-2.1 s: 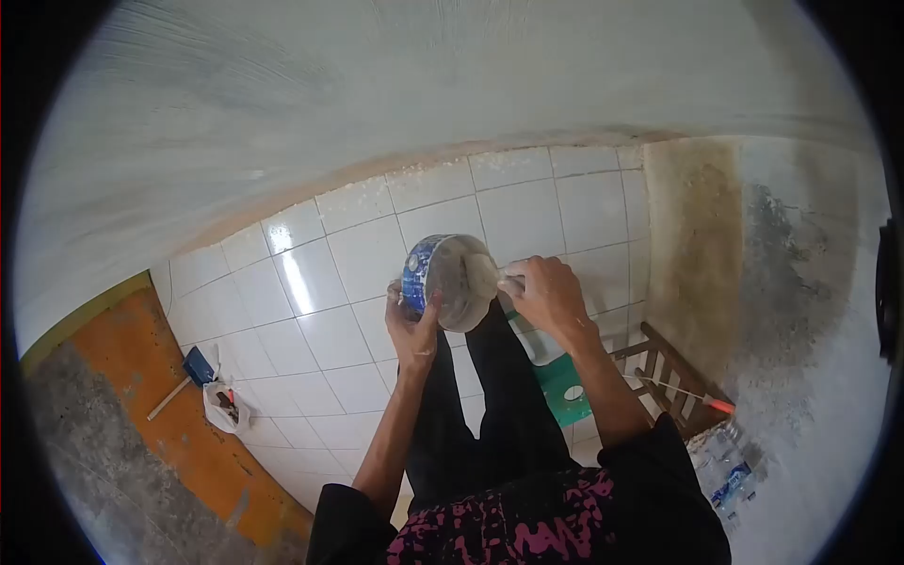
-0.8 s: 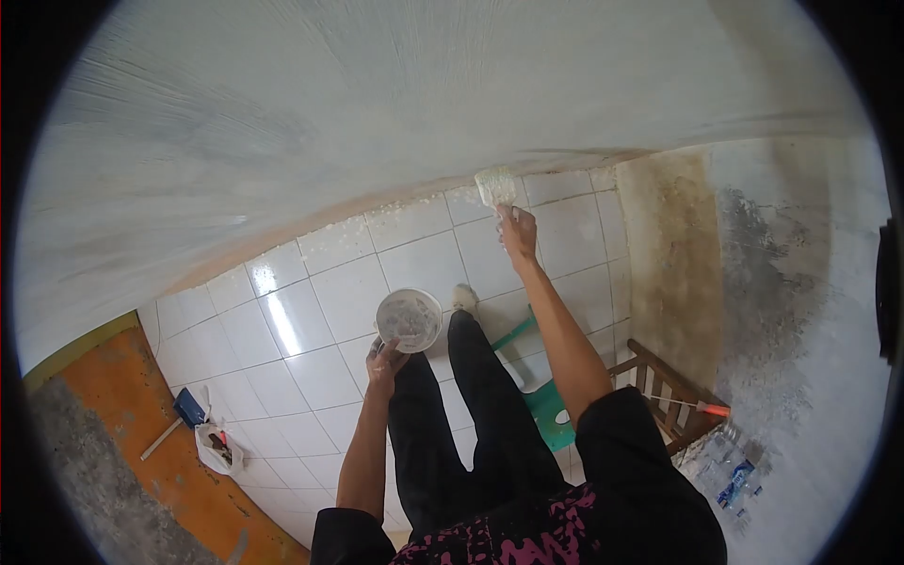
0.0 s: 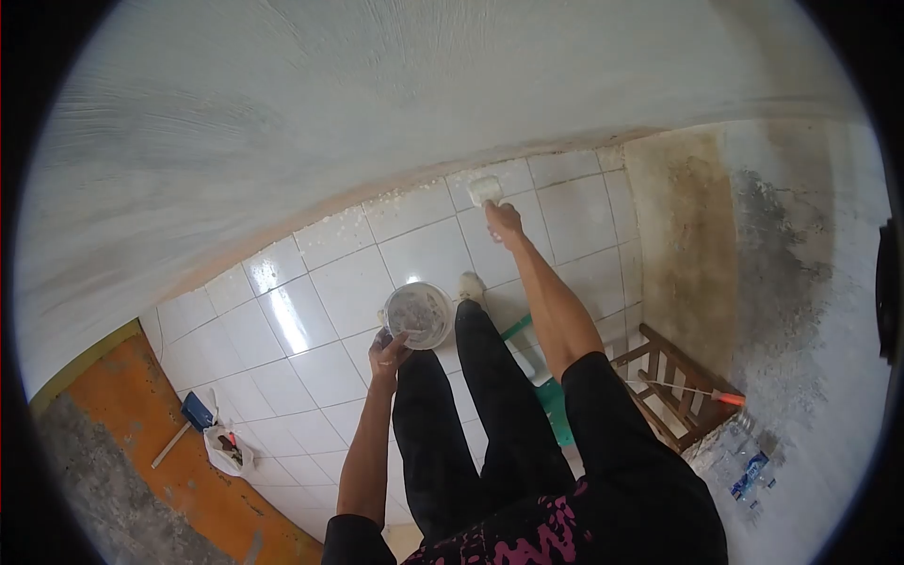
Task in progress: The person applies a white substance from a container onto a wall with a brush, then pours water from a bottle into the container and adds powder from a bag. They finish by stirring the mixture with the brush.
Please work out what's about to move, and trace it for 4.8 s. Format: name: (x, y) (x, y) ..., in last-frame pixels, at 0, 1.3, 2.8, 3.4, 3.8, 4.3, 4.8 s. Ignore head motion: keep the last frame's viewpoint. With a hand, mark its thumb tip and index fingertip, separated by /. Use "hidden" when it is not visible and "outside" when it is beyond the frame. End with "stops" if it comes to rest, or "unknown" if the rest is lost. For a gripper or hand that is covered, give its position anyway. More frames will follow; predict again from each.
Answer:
small plastic paint tub with blue label: (418, 316) (423, 321) (459, 247) (455, 260) (459, 272) (424, 279) (411, 318)
wide white-coated paintbrush: (486, 194) (535, 139) (541, 259) (506, 270) (481, 259) (502, 185) (579, 116)
left hand: (406, 333)/(398, 327) (411, 340)/(397, 332) (454, 266)/(425, 258) (448, 281)/(424, 273) (457, 293)/(428, 280) (421, 297)/(395, 299) (405, 332)/(385, 334)
right hand: (488, 199)/(490, 216) (537, 148)/(538, 177) (552, 284)/(555, 282) (520, 291)/(526, 290) (487, 285)/(490, 283) (503, 197)/(502, 216) (578, 136)/(562, 157)

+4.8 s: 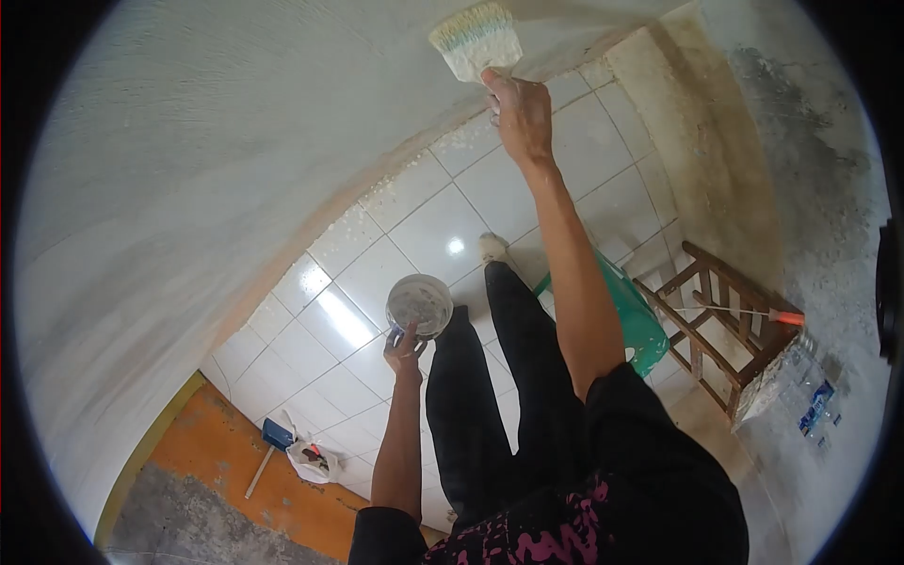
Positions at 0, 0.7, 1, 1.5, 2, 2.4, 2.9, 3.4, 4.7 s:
small plastic paint tub with blue label: (420, 307) (430, 311) (422, 320) (425, 323) (431, 305) (413, 314) (373, 316) (347, 349) (336, 362)
wide white-coated paintbrush: (480, 48) (449, 100) (457, 104) (441, 83) (449, 148) (439, 107) (400, 299) (337, 346) (311, 235)
left hand: (414, 323)/(401, 328) (428, 326)/(414, 329) (419, 334)/(407, 337) (419, 339)/(408, 341) (427, 323)/(415, 324) (408, 336)/(401, 336) (370, 342)/(369, 333) (346, 372)/(350, 362) (332, 379)/(337, 375)
right hand: (487, 71)/(485, 102) (454, 105)/(468, 131) (458, 111)/(470, 141) (446, 101)/(471, 144) (449, 159)/(459, 173) (442, 133)/(466, 173) (420, 318)/(436, 313) (353, 358)/(375, 353) (318, 242)/(325, 251)

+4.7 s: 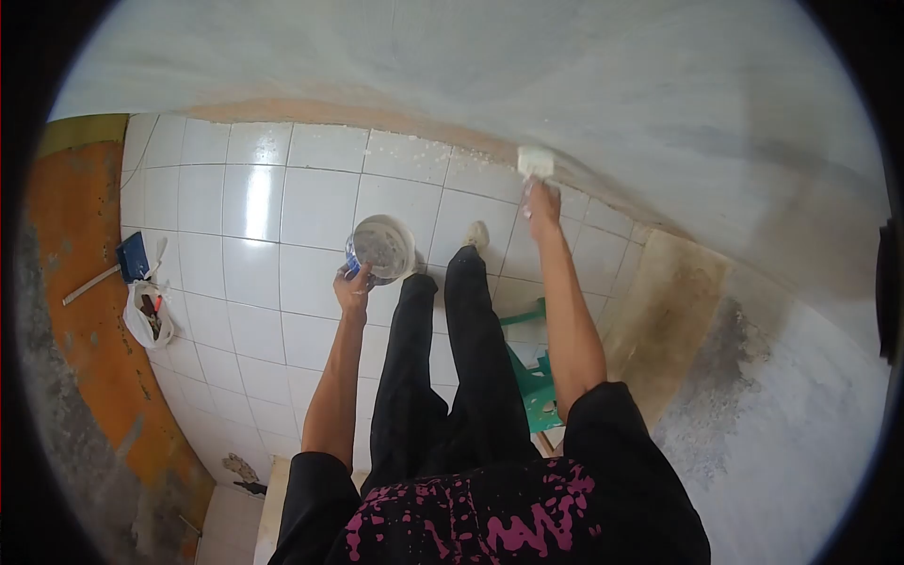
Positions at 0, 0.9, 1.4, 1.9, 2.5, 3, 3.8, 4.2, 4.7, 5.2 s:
small plastic paint tub with blue label: (381, 250) (395, 259) (391, 282) (389, 269) (367, 311) (230, 313) (139, 293) (109, 256) (117, 237) (153, 241)
wide white-coated paintbrush: (535, 165) (534, 174) (612, 163) (411, 259) (390, 313) (285, 293) (130, 254) (118, 222) (130, 218) (269, 231)
left hand: (370, 262)/(358, 261) (385, 272)/(368, 268) (378, 290)/(363, 287) (376, 283)/(362, 281) (349, 335)/(343, 326) (222, 360)/(229, 327) (140, 332)/(137, 295) (111, 289)/(109, 260) (108, 270)/(112, 234) (135, 257)/(143, 228)
right hand: (533, 174)/(526, 182) (526, 171)/(520, 184) (608, 178)/(577, 188) (424, 274)/(428, 271) (423, 322)/(416, 313) (360, 236)/(367, 243) (115, 215)/(137, 192) (115, 232)/(117, 217) (129, 231)/(131, 203) (287, 231)/(288, 229)

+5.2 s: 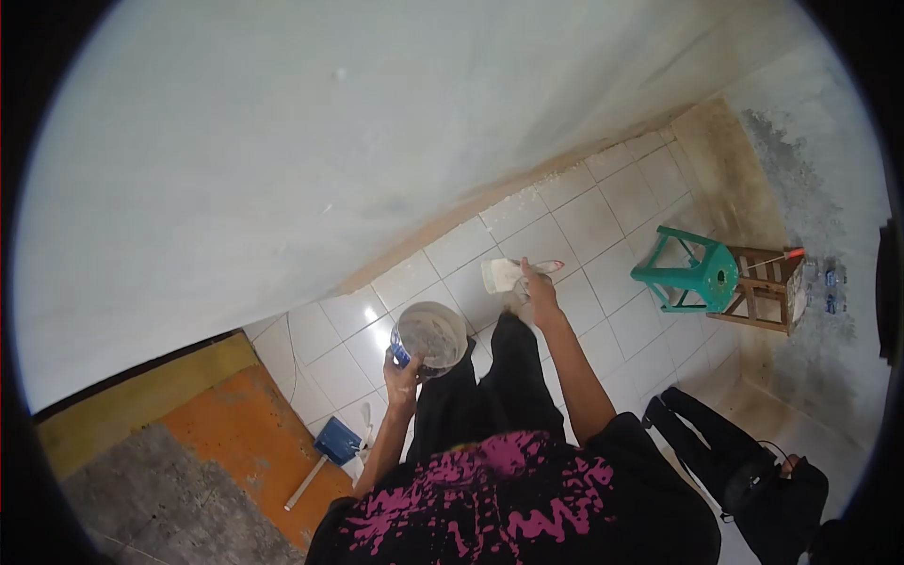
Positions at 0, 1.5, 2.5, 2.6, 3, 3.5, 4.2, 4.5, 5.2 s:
small plastic paint tub with blue label: (428, 339) (483, 333) (482, 335) (486, 335) (483, 329) (489, 324) (484, 321) (490, 282) (482, 285)
wide white-coated paintbrush: (508, 274) (505, 205) (506, 182) (506, 177) (504, 198) (511, 179) (524, 175) (517, 212) (506, 272)
left hand: (422, 355)/(407, 342) (483, 344)/(464, 344) (480, 346)/(462, 346) (485, 345)/(467, 344) (481, 340)/(464, 340) (488, 334)/(473, 335) (484, 331)/(466, 333) (491, 294)/(470, 293) (480, 298)/(465, 289)
right hand: (524, 261)/(516, 268) (504, 224)/(501, 227) (507, 190)/(514, 205) (506, 188)/(511, 204) (502, 202)/(511, 215) (512, 187)/(516, 205) (527, 186)/(531, 197) (525, 221)/(531, 231) (519, 278)/(520, 278)

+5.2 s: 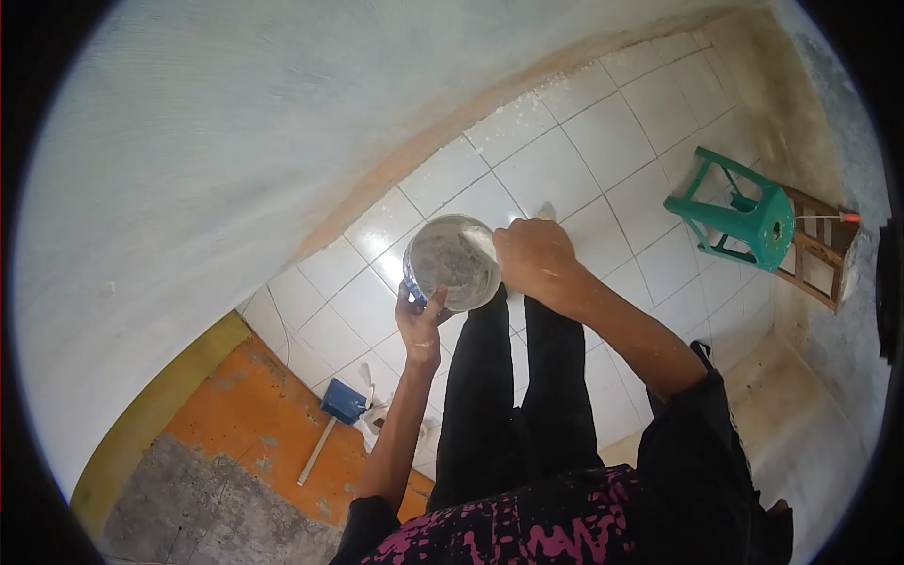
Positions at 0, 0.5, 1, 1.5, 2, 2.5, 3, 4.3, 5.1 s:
small plastic paint tub with blue label: (452, 264) (471, 267) (461, 255) (463, 252) (488, 283) (498, 280) (496, 283) stops
wide white-coated paintbrush: (487, 244) (475, 237) (509, 220) (532, 143) (514, 79) (521, 95) (509, 97) (498, 76) (505, 68)
left hand: (447, 291)/(427, 271) (471, 292)/(456, 271) (446, 274)/(431, 259) (460, 272)/(441, 262) (485, 301)/(468, 294) (494, 296)/(477, 292) (497, 299)/(477, 292) stops
right hand: (510, 256)/(513, 253) (489, 258)/(493, 263) (535, 240)/(530, 236) (545, 160)/(545, 178) (521, 94)/(525, 112) (520, 99)/(534, 117) (514, 106)/(518, 122) (512, 93)/(512, 117) (515, 86)/(518, 109)

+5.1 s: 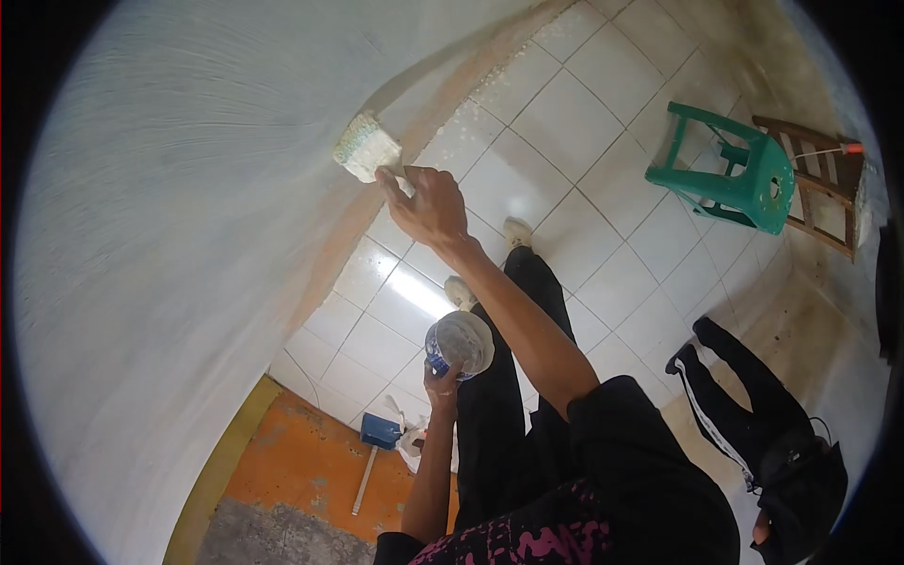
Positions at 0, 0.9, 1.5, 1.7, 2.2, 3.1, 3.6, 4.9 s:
small plastic paint tub with blue label: (459, 346) (443, 362) (417, 362) (427, 363) (426, 360) (432, 353) (412, 290) (416, 322)
wide white-coated paintbrush: (371, 151) (356, 176) (396, 160) (361, 181) (406, 156) (412, 221) (449, 288) (441, 324)
left hand: (461, 361)/(445, 352) (445, 380)/(428, 367) (420, 379)/(404, 367) (428, 380)/(413, 367) (427, 378)/(411, 366) (433, 371)/(417, 358) (413, 315)/(395, 293) (393, 330)/(393, 315)
right hand: (384, 174)/(406, 186) (368, 195)/(379, 198) (393, 175)/(410, 180) (375, 198)/(399, 210) (413, 166)/(432, 172) (416, 236)/(433, 243) (469, 310)/(478, 304) (464, 326)/(449, 318)

